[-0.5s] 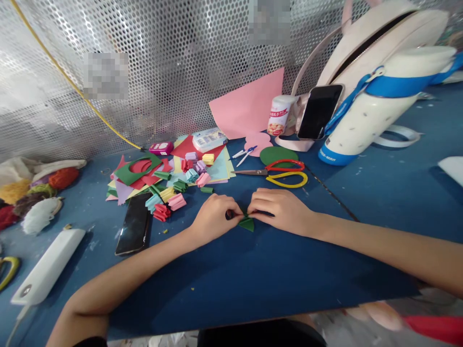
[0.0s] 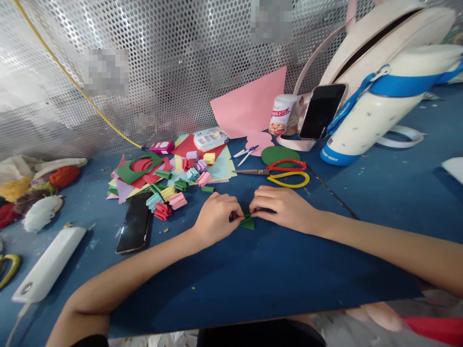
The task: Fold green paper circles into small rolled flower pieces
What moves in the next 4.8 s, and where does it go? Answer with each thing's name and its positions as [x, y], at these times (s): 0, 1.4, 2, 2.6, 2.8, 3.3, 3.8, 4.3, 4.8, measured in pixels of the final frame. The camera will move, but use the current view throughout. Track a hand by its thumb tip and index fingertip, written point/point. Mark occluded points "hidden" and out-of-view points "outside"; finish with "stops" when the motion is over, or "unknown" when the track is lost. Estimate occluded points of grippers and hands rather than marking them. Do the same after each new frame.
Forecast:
left hand: [238, 216]/[239, 220] [245, 211]/[244, 214] [241, 211]/[242, 216] [243, 213]/[243, 217] [242, 213]/[243, 217] [245, 213]/[245, 217] [244, 212]/[243, 218] [242, 214]/[244, 217] [249, 214]/[244, 221]

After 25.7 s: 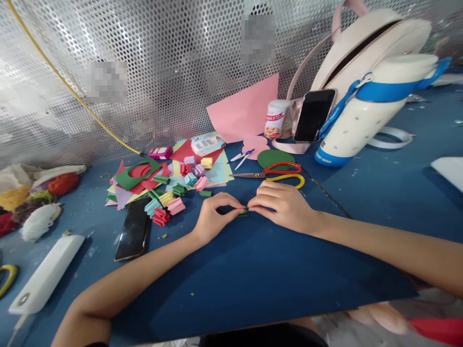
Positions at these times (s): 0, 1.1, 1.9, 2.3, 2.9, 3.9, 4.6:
small folded green paper circle: [243, 212] [245, 215] [247, 224] [242, 223] [243, 218] [247, 219] [248, 215]
left hand: [246, 208]/[246, 210] [245, 210]/[242, 215] [239, 213]/[246, 218] [237, 215]/[239, 220] [240, 214]/[238, 218] [240, 213]/[244, 219] [241, 212]/[245, 217]

